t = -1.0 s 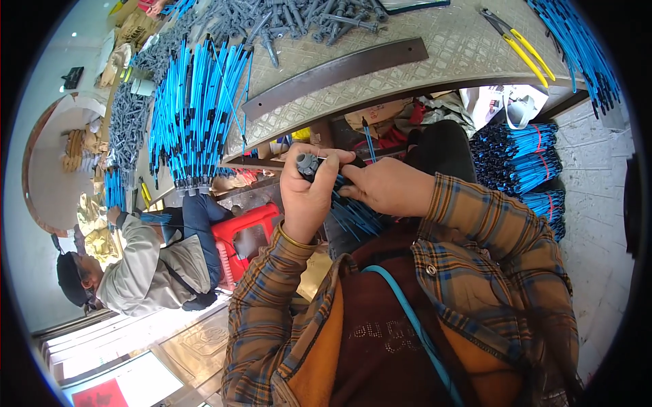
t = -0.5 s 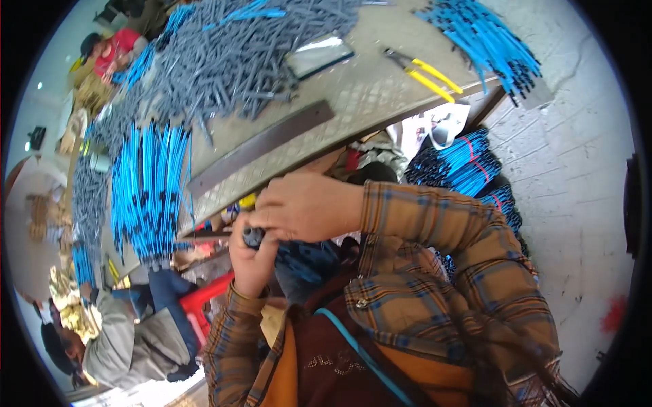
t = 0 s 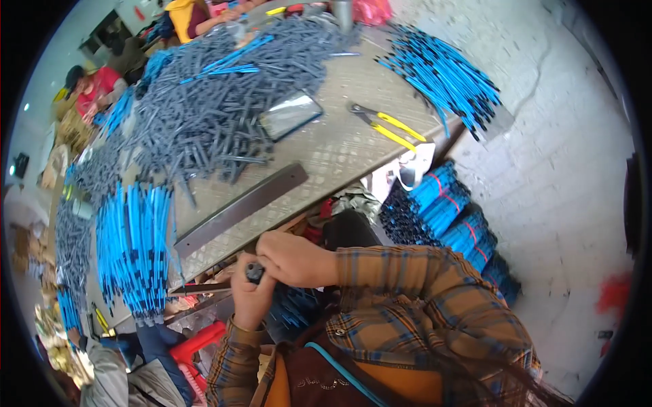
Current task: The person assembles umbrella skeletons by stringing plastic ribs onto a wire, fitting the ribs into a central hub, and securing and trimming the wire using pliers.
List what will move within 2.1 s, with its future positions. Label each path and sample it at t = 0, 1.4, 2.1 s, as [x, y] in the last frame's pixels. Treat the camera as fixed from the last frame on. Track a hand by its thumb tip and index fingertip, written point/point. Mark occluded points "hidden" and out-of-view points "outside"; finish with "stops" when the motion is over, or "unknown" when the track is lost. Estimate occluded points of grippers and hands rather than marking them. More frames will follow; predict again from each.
gray umbrella hub with blue ribs: [255, 273] [250, 284] [249, 301]
yellow-handled pliers: [385, 124] [270, 256] [311, 303]
left hand: [270, 263]/[262, 265] [265, 282]/[255, 279] [279, 313]/[261, 293]
right hand: [266, 265]/[270, 258] [310, 230]/[285, 230] [332, 304]/[335, 319]

